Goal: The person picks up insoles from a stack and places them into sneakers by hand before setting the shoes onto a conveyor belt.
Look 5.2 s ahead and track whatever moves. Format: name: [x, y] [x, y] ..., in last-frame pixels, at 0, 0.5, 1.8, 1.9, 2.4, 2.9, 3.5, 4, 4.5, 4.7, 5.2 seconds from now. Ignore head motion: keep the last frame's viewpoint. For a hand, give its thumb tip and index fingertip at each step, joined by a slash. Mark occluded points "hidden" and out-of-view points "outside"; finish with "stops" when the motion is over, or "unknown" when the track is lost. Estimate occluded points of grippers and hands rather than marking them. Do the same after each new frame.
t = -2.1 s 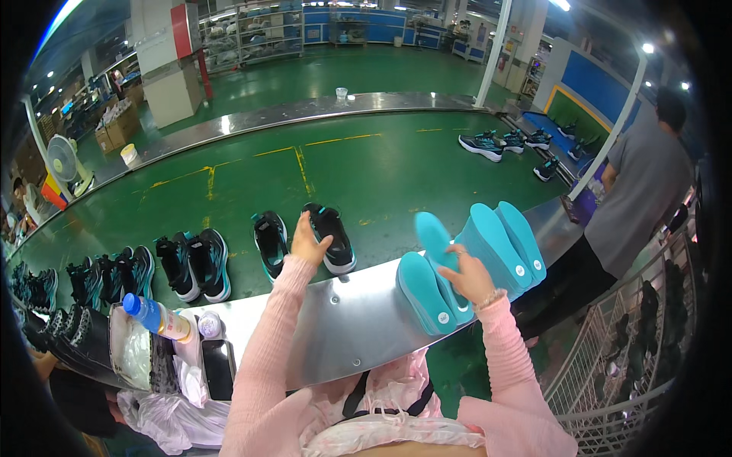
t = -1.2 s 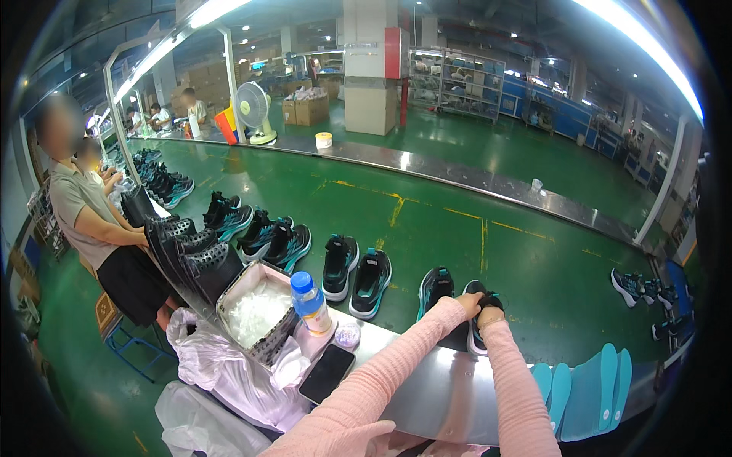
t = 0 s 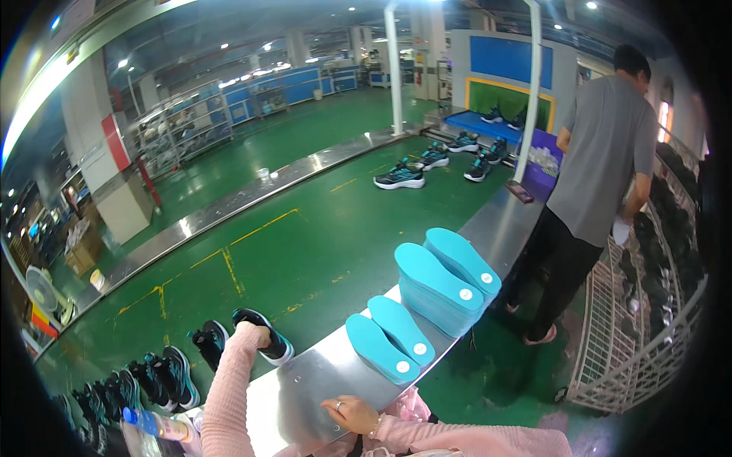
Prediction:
black and teal sneaker: [265, 336] [262, 338] [228, 348] stops
black and teal sneaker: hidden hidden [411, 215] [411, 217] [326, 271] [287, 311] [298, 314] [275, 312] [277, 312] [270, 315] [277, 325]
teal insole: [381, 347] [381, 347] [381, 347] [381, 347] [381, 347] [381, 347] [357, 325] hidden hidden hidden hidden
left hand: [264, 343]/[262, 337] [257, 339]/[255, 337] [309, 351]/[296, 344] unknown
right hand: [331, 409]/[326, 404] [332, 405]/[329, 399] [442, 221]/[435, 207] [441, 228]/[434, 216] [322, 282]/[326, 278] [380, 356]/[380, 334] [370, 340]/[370, 324] [279, 324]/[282, 322] [271, 319]/[276, 317] [265, 327]/[268, 324] [338, 378]/[332, 374]

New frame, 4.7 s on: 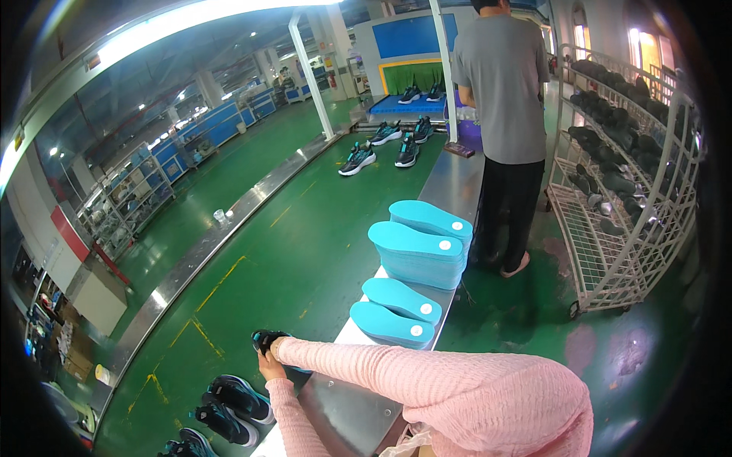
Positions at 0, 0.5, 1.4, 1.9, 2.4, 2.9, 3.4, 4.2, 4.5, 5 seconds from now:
black and teal sneaker: [272, 346] [283, 352] [277, 359] [276, 360] [271, 363] [278, 376] [278, 381] [268, 380] [267, 379] [261, 379]
black and teal sneaker: hidden hidden hidden hidden [383, 177] [374, 196] [380, 195] [286, 337] stops
left hand: [266, 351]/[263, 342] [266, 344]/[266, 345] [278, 370]/[275, 370] [281, 370]/[279, 373] [257, 363]/[239, 353] [258, 371]/[250, 372] [252, 372]/[247, 370] [243, 368]/[235, 367] [246, 362]/[242, 360] [230, 364]/[229, 360]
right hand: [273, 359]/[274, 356] [362, 375]/[355, 374] [386, 410]/[379, 405] [381, 398]/[373, 397] [380, 218]/[369, 225] [398, 195]/[395, 189] [407, 193]/[405, 188] [332, 354]/[321, 356] [404, 302]/[392, 286] [408, 308]/[400, 280]

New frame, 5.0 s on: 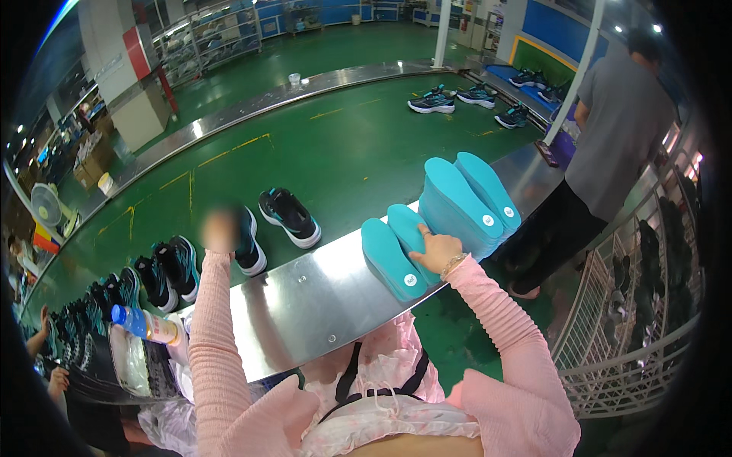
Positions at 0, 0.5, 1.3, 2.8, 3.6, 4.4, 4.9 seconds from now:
black and teal sneaker: [246, 240] [248, 243] [229, 247] [200, 237] stops
black and teal sneaker: [289, 217] [289, 217] [276, 224] [274, 227] [260, 237] [243, 242] [240, 244]
teal insole: [414, 238] [340, 212] hidden hidden hidden hidden hidden
left hand: [228, 213]/[229, 208] [239, 215]/[236, 217] [221, 228]/[220, 227] [277, 228]/[276, 224] [255, 247]/[253, 238] [220, 225]/[227, 227] [211, 229]/[220, 222]
right hand: [416, 256]/[426, 226] [343, 206]/[345, 212] [284, 218]/[288, 217] [394, 302]/[383, 303] [412, 319]/[400, 319] [367, 320]/[355, 323] [353, 338]/[343, 342]

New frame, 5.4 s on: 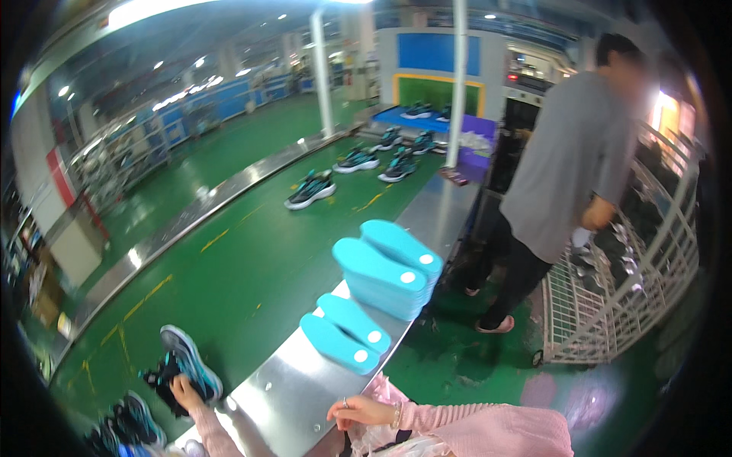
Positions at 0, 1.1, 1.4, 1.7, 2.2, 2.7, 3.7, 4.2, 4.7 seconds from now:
black and teal sneaker: hidden [325, 237] [318, 237] [256, 289] [239, 329] [244, 332] [232, 330] [238, 338] [233, 341]
teal insole: [339, 343] [339, 343] [339, 343] [339, 343] [339, 343] [280, 323] hidden hidden hidden
right hand: [336, 414]/[330, 421] [359, 235]/[355, 221] [332, 238]/[328, 225] [264, 290]/[268, 287] [348, 359]/[340, 333] [302, 338]/[296, 328] [228, 344]/[230, 337] [314, 344]/[308, 330] [333, 346]/[334, 324]

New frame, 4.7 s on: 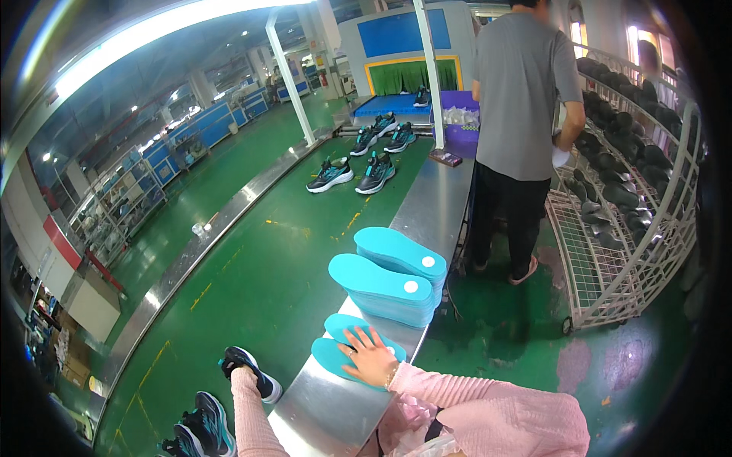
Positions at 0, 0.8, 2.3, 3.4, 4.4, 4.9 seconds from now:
black and teal sneaker: [252, 374] [242, 386] [218, 382] [199, 406] stops
black and teal sneaker: hidden hidden [340, 222] [251, 368] [259, 373] [245, 372]
teal insole: [364, 335] [364, 335] [364, 335] [373, 326] [264, 363] hidden
left hand: [249, 369]/[239, 364] [259, 393]/[253, 389] [264, 393]/[251, 392] [272, 384]/[257, 376] [236, 364]/[224, 356] [236, 375]/[228, 366]
right hand: [345, 366]/[342, 344] [351, 360]/[348, 342] [335, 233]/[340, 225] [356, 340]/[340, 311] [253, 377]/[259, 375] [237, 377]/[242, 373]

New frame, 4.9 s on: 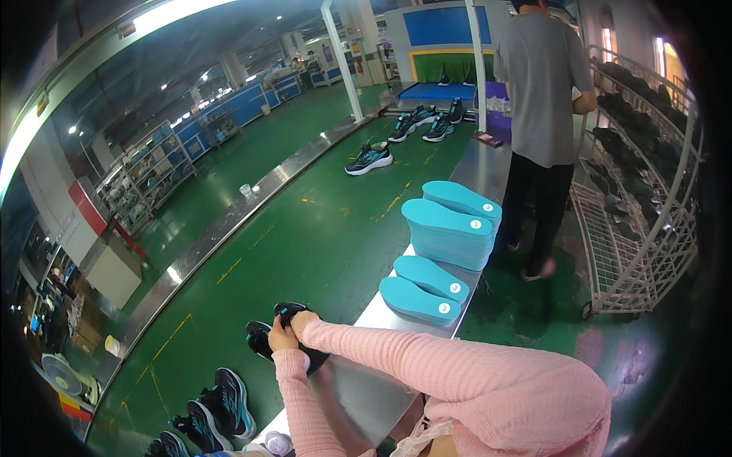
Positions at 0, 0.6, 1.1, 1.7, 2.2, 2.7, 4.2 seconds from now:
black and teal sneaker: [297, 322] [291, 320] [299, 334] [291, 342] [284, 352] [276, 359] [276, 359]
black and teal sneaker: hidden hidden hidden [421, 152] [421, 152] [392, 185] [321, 311]
teal insole: [419, 299] [419, 299] [419, 299] [419, 299] [419, 299] [419, 299] [380, 282]
left hand: [286, 325]/[279, 315] [280, 324]/[273, 317] [309, 344]/[296, 336] [300, 351]/[292, 344] [285, 362]/[282, 359] [347, 339]/[340, 326] [303, 300]/[295, 297]
right hand: [288, 326]/[292, 324] [286, 334]/[286, 330] [403, 379]/[399, 378] [398, 383]/[392, 380] [376, 205]/[369, 204] [418, 191]/[410, 183] [405, 297]/[400, 288]

